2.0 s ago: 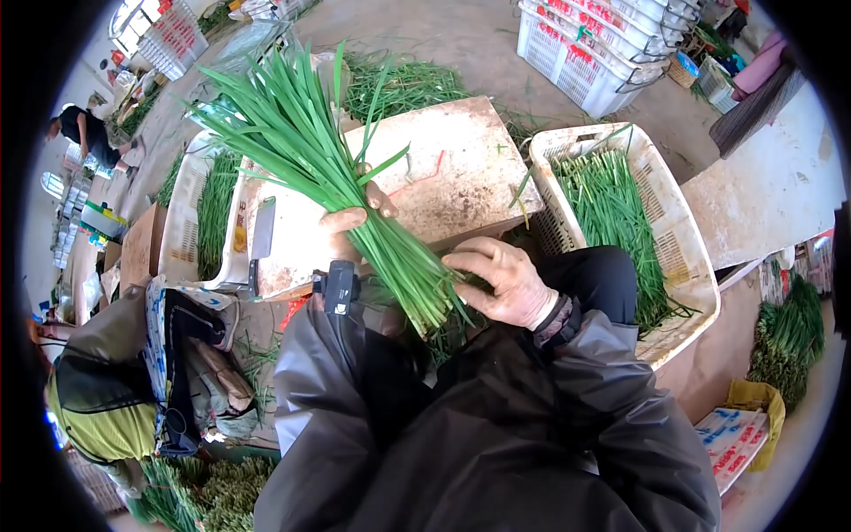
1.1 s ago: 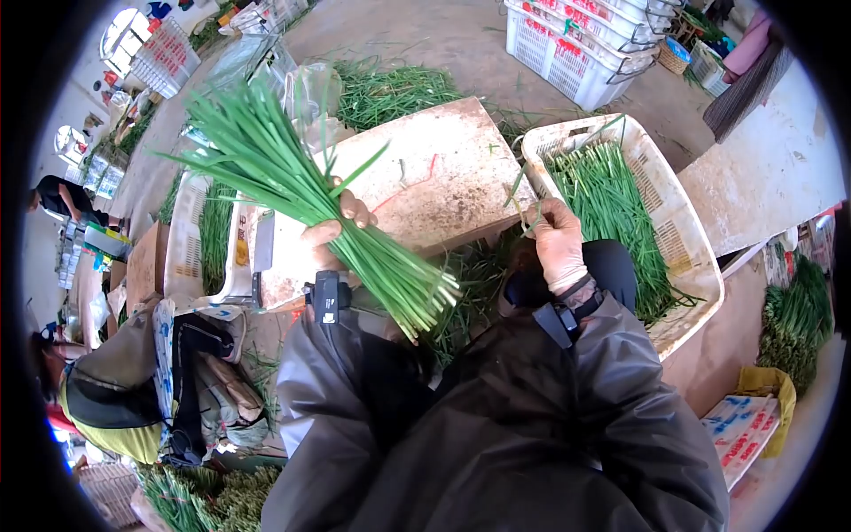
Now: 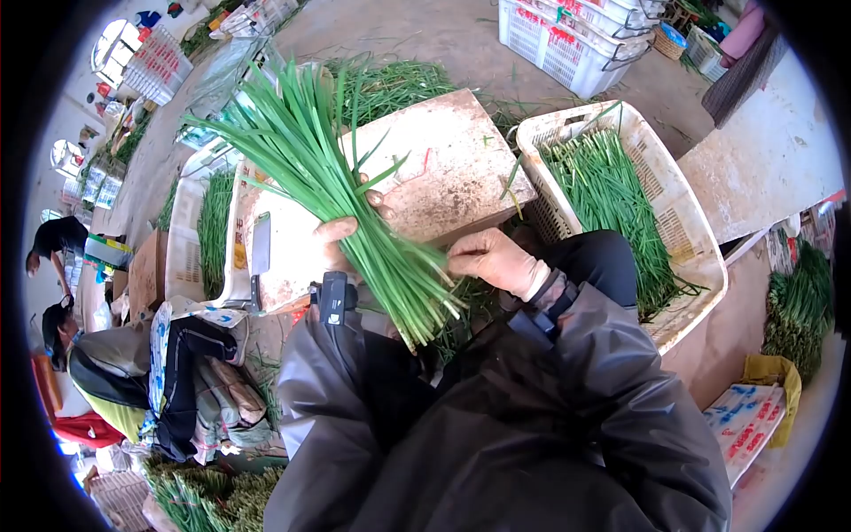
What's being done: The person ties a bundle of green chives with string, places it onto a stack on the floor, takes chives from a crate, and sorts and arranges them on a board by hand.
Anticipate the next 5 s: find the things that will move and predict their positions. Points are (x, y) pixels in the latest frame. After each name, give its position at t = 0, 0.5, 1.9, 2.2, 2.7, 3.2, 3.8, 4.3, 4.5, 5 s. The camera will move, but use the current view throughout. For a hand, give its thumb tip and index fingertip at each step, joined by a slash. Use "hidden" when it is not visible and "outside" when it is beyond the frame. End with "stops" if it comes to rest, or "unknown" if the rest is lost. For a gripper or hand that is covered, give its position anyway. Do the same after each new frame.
bunch of green chives: (340, 206) (349, 202) (349, 207) (389, 213) (431, 236) (343, 216) (342, 214) (339, 219) stops
left hand: (348, 223)/(363, 175) (359, 219)/(372, 176) (359, 230)/(379, 179) (397, 247)/(421, 204) (427, 277)/(461, 260) (354, 223)/(357, 167) (355, 218)/(355, 168) (327, 201)/(329, 181) (331, 196)/(336, 193) (321, 202)/(324, 199)
right hand: (452, 265)/(447, 267) (460, 246)/(454, 230) (469, 228)/(460, 235) (495, 192)/(480, 198) (511, 178)/(501, 182) (458, 274)/(451, 266) (440, 303)/(437, 293) (482, 292)/(476, 247) (448, 307)/(454, 271) (478, 324)/(481, 319)

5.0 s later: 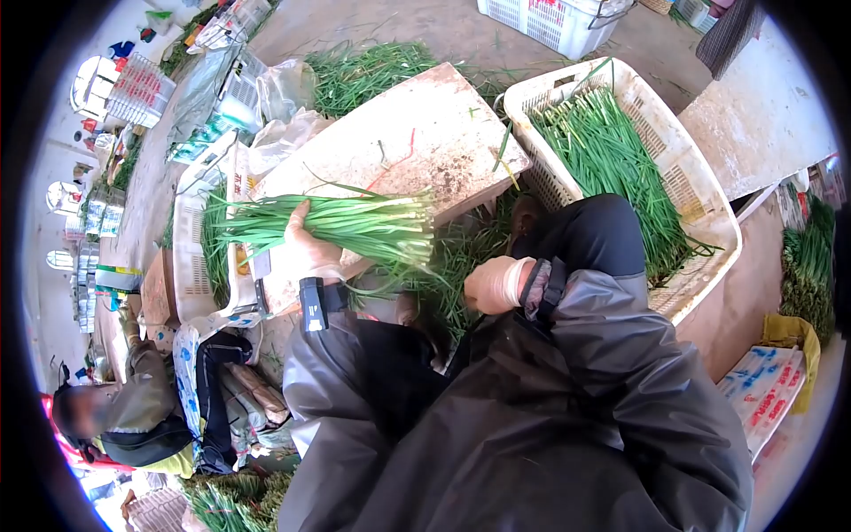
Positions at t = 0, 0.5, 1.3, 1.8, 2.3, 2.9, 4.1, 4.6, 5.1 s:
bunch of green chives: (330, 221) (326, 217) (330, 220) (342, 227) (345, 226) (340, 225) (368, 205) (405, 220) (396, 215)
left hand: (305, 201)/(309, 198) (304, 197)/(311, 186) (303, 197)/(309, 182) (320, 197)/(325, 196) (322, 199)/(326, 197) (319, 201)/(324, 199) (381, 196)/(375, 186) (392, 189)/(399, 184) (378, 200)/(412, 174)
right hand: (479, 305)/(483, 299) (444, 266)/(434, 240) (468, 298)/(463, 289) (450, 257)/(423, 240) (454, 282)/(457, 266) (449, 268)/(437, 239) (420, 249)/(418, 213) (431, 253)/(415, 232) (440, 253)/(413, 230)

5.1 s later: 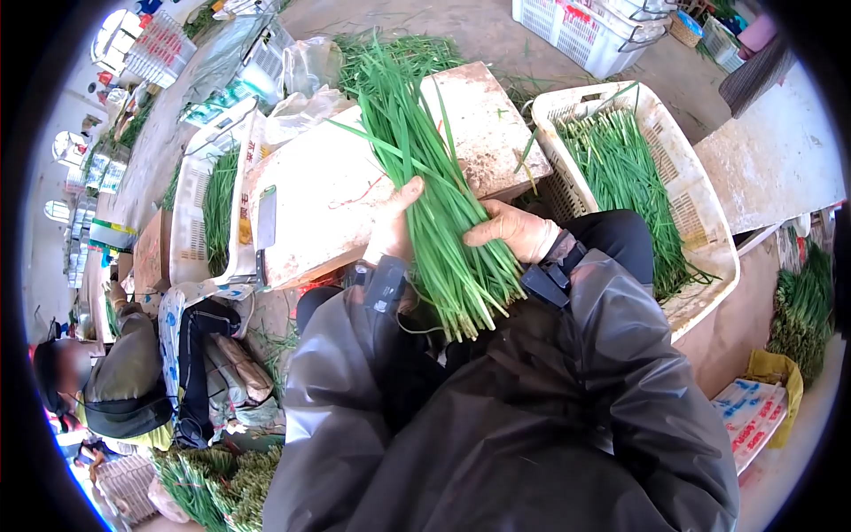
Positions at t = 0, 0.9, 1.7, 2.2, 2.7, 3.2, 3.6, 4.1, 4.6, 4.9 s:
bunch of green chives: (428, 197) (421, 194) (389, 192) (384, 193) (381, 193) (374, 189) (356, 192) (359, 186) (371, 184) (371, 184)
left hand: (417, 178)/(448, 160) (407, 180)/(431, 151) (387, 168)/(395, 164) (384, 172)/(391, 167) (378, 172)/(379, 167) (370, 174)/(367, 170) (355, 172)/(339, 170) (354, 168)/(343, 167) (367, 167)/(354, 164) (370, 168)/(356, 163)
right hand: (466, 240)/(440, 215) (471, 242)/(445, 203) (441, 268)/(423, 250) (445, 264)/(443, 257) (459, 268)/(452, 262) (452, 275)/(449, 270) (463, 285)/(465, 271) (459, 314)/(466, 302) (459, 247)/(449, 224) (459, 246)/(451, 215)

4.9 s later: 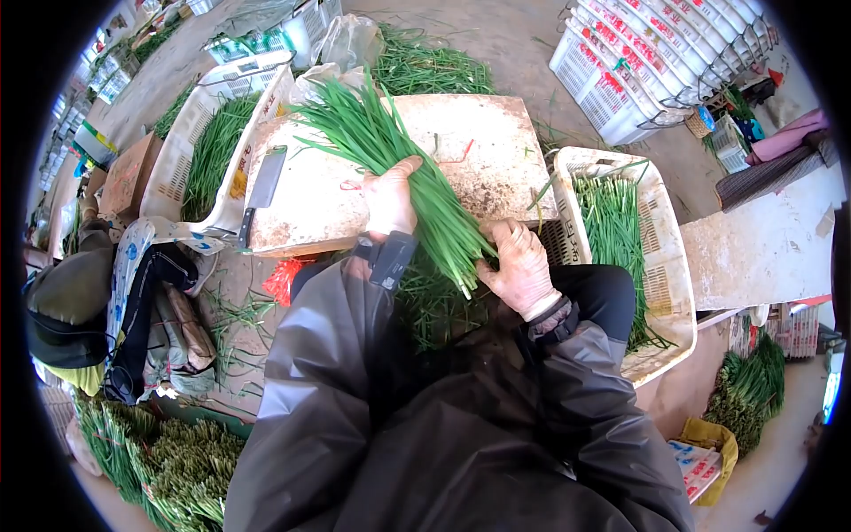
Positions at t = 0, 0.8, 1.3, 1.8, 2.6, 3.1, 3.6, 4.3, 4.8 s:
bunch of green chives: (410, 177) (410, 179) (403, 174) (395, 173) (422, 184) (452, 180) (491, 184) (510, 178) (430, 131)
left hand: (417, 161)/(400, 151) (421, 162)/(405, 149) (413, 155)/(396, 145) (406, 149)/(399, 137) (421, 172)/(433, 145) (440, 174)/(464, 154) (499, 184)/(484, 155) (420, 178)/(420, 174) (451, 192)/(416, 151)
right hand: (484, 261)/(487, 231) (474, 259)/(483, 226) (514, 249)/(509, 228) (487, 300)/(495, 297) (467, 257)/(458, 218) (479, 241)/(466, 210) (468, 246)/(464, 218) (491, 197)/(484, 185) (424, 135)/(425, 132)

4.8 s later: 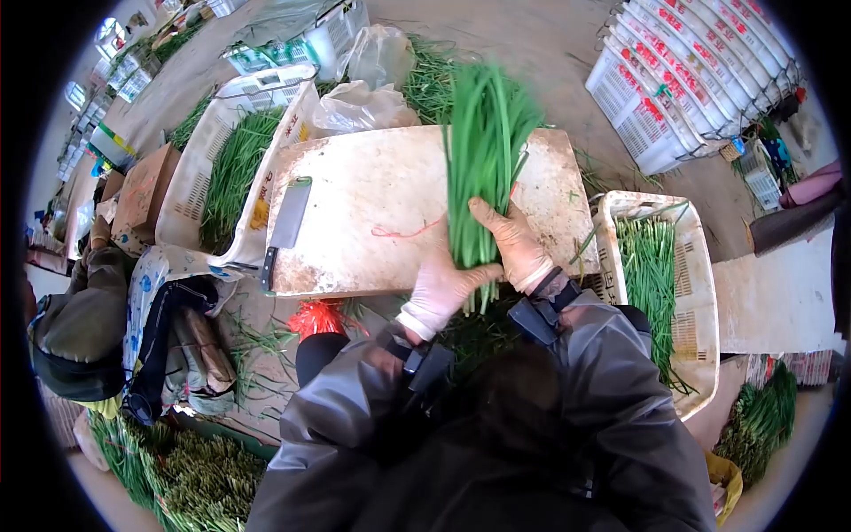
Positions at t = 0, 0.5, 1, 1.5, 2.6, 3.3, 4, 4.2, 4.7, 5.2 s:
bunch of green chives: (479, 193) (446, 207) stops
left hand: (500, 268)/(461, 212) (441, 254)/(426, 225) (418, 246)/(409, 215) (427, 249)/(397, 213) (419, 248)/(397, 213) (450, 258)/(422, 208) (419, 225)/(399, 193) (389, 235)/(383, 210) (391, 242)/(387, 238) (391, 239)/(388, 234)
right hand: (474, 203)/(471, 191) (470, 231)/(472, 212) (474, 228)/(479, 212) (476, 243)/(491, 212) (441, 259)/(455, 247) (450, 274)/(450, 266) (468, 210)/(465, 195) (463, 215)/(456, 201) (473, 195)/(472, 188) (494, 278)/(501, 272)

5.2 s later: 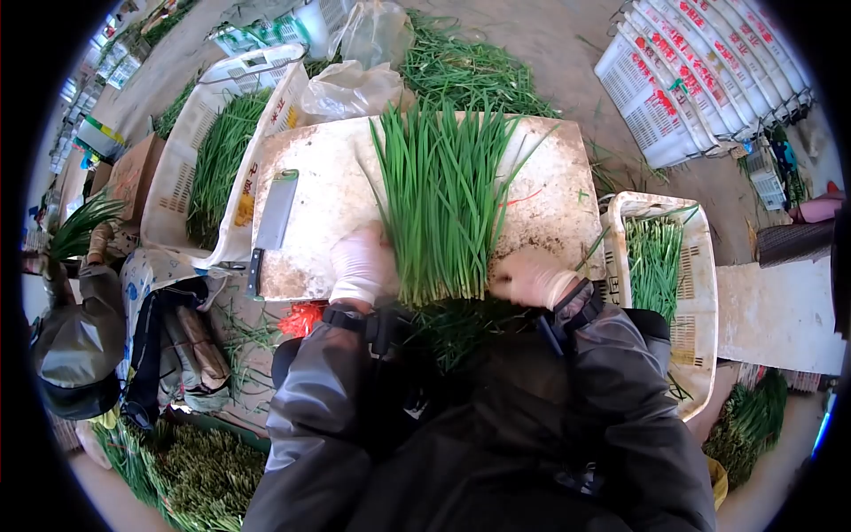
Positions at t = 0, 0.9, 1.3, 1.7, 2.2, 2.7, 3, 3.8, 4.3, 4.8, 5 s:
left hand: (384, 244)/(381, 239) (373, 234)/(373, 225) (413, 236)/(391, 235) (440, 247)/(411, 220) (454, 255)/(449, 211) (453, 255)/(441, 214) (453, 254)/(438, 214) (470, 274)/(460, 245) (508, 278)/(506, 268) (544, 303)/(542, 280) (544, 305)/(546, 285)
right hand: (496, 291)/(504, 282) (529, 236)/(535, 231) (487, 235)/(490, 222) (470, 283)/(459, 271) (469, 294)/(460, 289) (454, 304)/(453, 292) (457, 345)/(457, 332) (577, 320)/(582, 301) (660, 386)/(661, 381) (648, 386)/(653, 382) (634, 374)/(644, 365)

